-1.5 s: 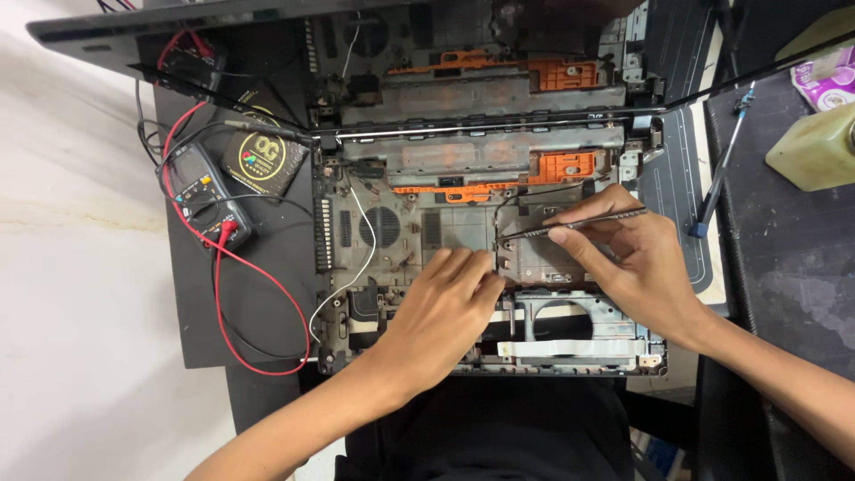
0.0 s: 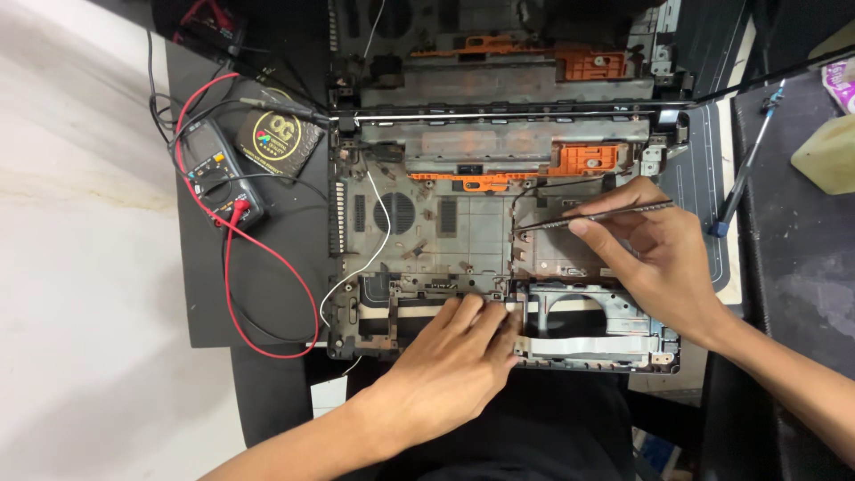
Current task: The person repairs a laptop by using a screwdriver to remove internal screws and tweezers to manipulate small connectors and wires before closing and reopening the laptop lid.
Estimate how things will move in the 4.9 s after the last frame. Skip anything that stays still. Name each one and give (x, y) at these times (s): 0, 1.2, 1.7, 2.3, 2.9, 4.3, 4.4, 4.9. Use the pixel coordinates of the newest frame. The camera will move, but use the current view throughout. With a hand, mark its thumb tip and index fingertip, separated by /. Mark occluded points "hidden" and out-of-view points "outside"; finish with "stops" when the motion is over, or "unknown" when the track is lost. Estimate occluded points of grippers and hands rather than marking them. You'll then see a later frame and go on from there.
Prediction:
black Acer laptop with stripped chassis: (501, 200) (500, 200) (497, 201) (496, 196) (480, 204) (504, 190) stops
slim dark precision screwdriver: (597, 216) (582, 296) (564, 302) (578, 280) (552, 235) (465, 182) (463, 183) (459, 189)
left hand: (508, 367)/(508, 322) (485, 379)/(499, 340) (489, 377)/(498, 345) (504, 386)/(500, 341) (359, 228)/(366, 187) (337, 185)/(359, 160) stops
right hand: (581, 229)/(576, 212) (565, 313)/(568, 292) (550, 317)/(549, 296) (552, 290)/(554, 270) (525, 252)/(534, 220) (454, 198)/(458, 177) (452, 198)/(454, 178) (447, 203)/(451, 183)

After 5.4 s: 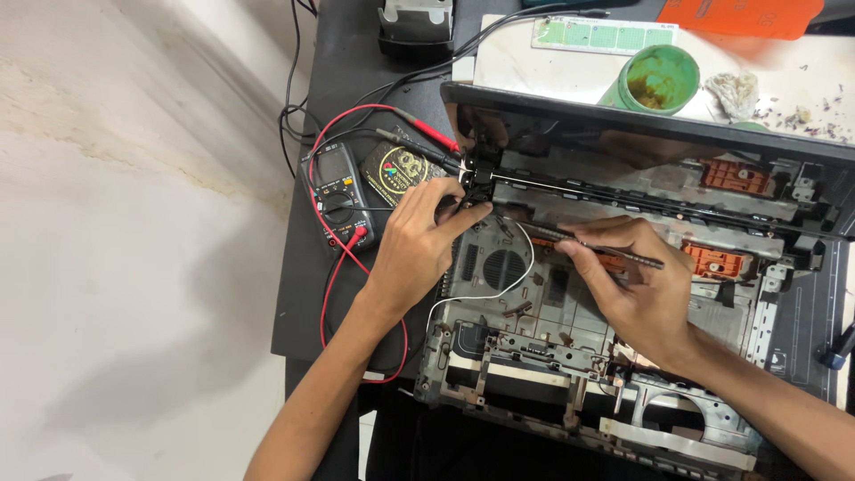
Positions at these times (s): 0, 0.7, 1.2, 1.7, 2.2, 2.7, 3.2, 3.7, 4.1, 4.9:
slim dark precision screwdriver: (588, 243) (563, 252) (573, 248) (577, 248) (572, 248) (563, 246) (573, 254) (558, 211) (536, 213) (511, 209)
thin white laptop wire: (492, 297) (478, 310) (490, 296) (494, 279) (494, 282) (491, 292) (482, 313) stops
right hand: (574, 249)/(583, 235) (547, 261)/(557, 243) (562, 257)/(574, 243) (562, 253)/(572, 249) (561, 255)/(568, 248) (553, 257)/(554, 246) (553, 260)/(561, 240) (555, 223)/(556, 200) (527, 218)/(526, 202) (528, 217)/(508, 200)

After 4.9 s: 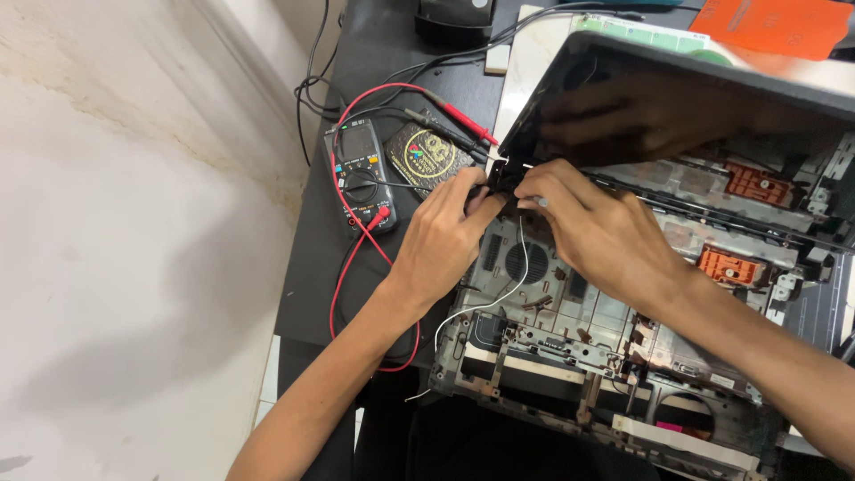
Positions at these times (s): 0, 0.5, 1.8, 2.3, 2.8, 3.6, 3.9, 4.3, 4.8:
slim dark precision screwdriver: (533, 200) (542, 194) (531, 192) (580, 212) (612, 245) (625, 243) (599, 244) (603, 248) (626, 240)
left hand: (482, 209)/(501, 193) (480, 213)/(504, 194) (484, 208)/(513, 194) (479, 212)/(501, 191) (477, 198)/(501, 168) (502, 205)/(512, 172) (499, 204)/(511, 172) (498, 205)/(510, 172) (503, 208)/(512, 180)
right hand: (549, 210)/(532, 191) (554, 206)/(541, 185) (578, 209)/(533, 187) (567, 212)/(562, 195) (586, 246)/(603, 232) (596, 237)/(612, 231) (579, 246)/(597, 235) (578, 242)/(593, 236) (600, 239)/(622, 227)

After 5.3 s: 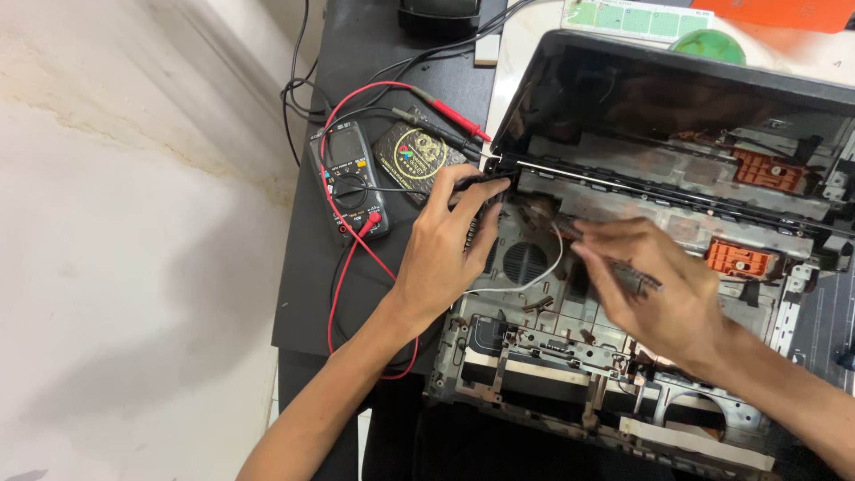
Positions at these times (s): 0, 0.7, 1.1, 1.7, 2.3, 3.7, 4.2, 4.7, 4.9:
black Acer laptop with stripped chassis: (649, 243) (648, 243) (648, 242) (652, 240) (649, 252) (678, 292) (674, 300) (675, 321) (678, 321)
slim dark precision screwdriver: (601, 254) (567, 272) (635, 330) (664, 323) (632, 313) hidden outside outside outside
thin white laptop wire: (514, 289) (504, 299) (469, 284) (472, 282) (471, 270) (518, 319) stops
left hand: (497, 210)/(504, 182) (505, 214)/(506, 187) (499, 199)/(499, 185) (491, 208)/(507, 193) (495, 204)/(510, 182) (503, 204)/(477, 177) (492, 219)/(470, 181) (481, 238)/(468, 209) (480, 243)/(466, 211)
right hand: (585, 249)/(596, 245) (561, 283)/(567, 277) (615, 320)/(628, 316) (638, 332)/(661, 313) (660, 361)/(652, 342) outside outside outside outside

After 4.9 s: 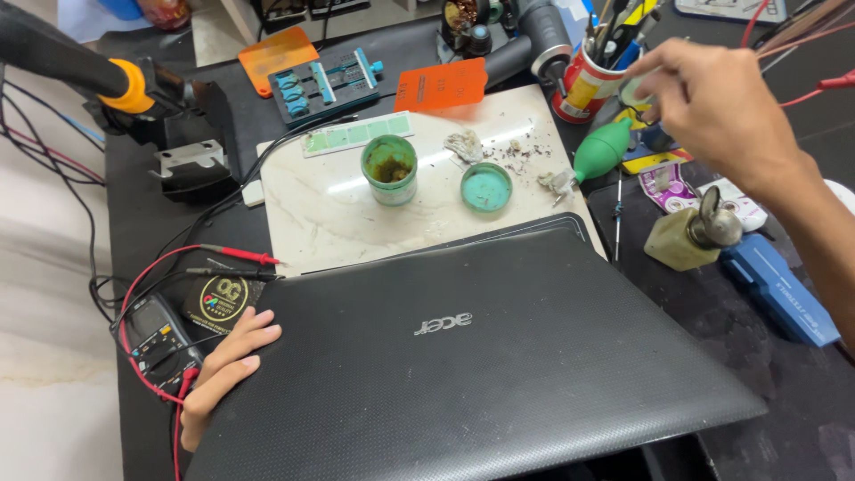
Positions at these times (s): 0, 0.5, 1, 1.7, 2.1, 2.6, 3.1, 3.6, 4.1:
black Acer laptop with stripped chassis: (461, 361) (456, 358) (455, 359) (452, 360) (441, 340) (457, 349) (481, 335) (434, 269) (435, 274)
left hand: (266, 378)/(246, 355) (265, 379)/(246, 357) (261, 381)/(244, 359) (267, 370)/(248, 340) (287, 332)/(244, 309) (291, 334)/(256, 323) (315, 337)/(280, 315) (248, 229)/(253, 216) (252, 241)/(263, 227)
right hand: (654, 72)/(633, 65) (651, 90)/(638, 62) (653, 40)/(675, 7) (673, 12)/(680, 28) (755, 53)/(741, 68) (593, 456)/(564, 410) (485, 474)/(448, 430) (508, 469)/(465, 427) (514, 462)/(472, 425)

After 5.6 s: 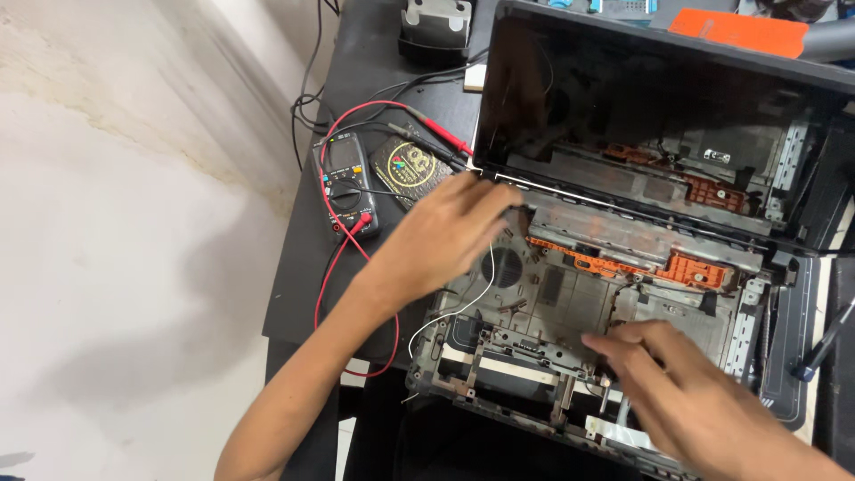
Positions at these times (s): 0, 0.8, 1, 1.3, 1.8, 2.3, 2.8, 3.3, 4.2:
black Acer laptop with stripped chassis: (621, 247) (608, 241) (600, 240) (601, 242) (600, 244) (600, 245) (598, 246) (603, 249) (605, 250)
black tweezers: hidden (585, 204) (509, 197) (524, 173) (505, 173) (503, 174) (496, 177) (490, 178) (489, 182)
left hand: (497, 226)/(512, 195) (450, 215)/(478, 203) (456, 215)/(479, 202) (451, 212)/(478, 204) stops
right hand: (628, 378)/(590, 339) (566, 236)/(551, 235) (520, 211)/(523, 199) (521, 196)/(515, 166) (511, 199)/(504, 169) (510, 197)/(505, 173) (505, 200)/(498, 178) (495, 197)/(495, 176) (508, 200)/(494, 176)

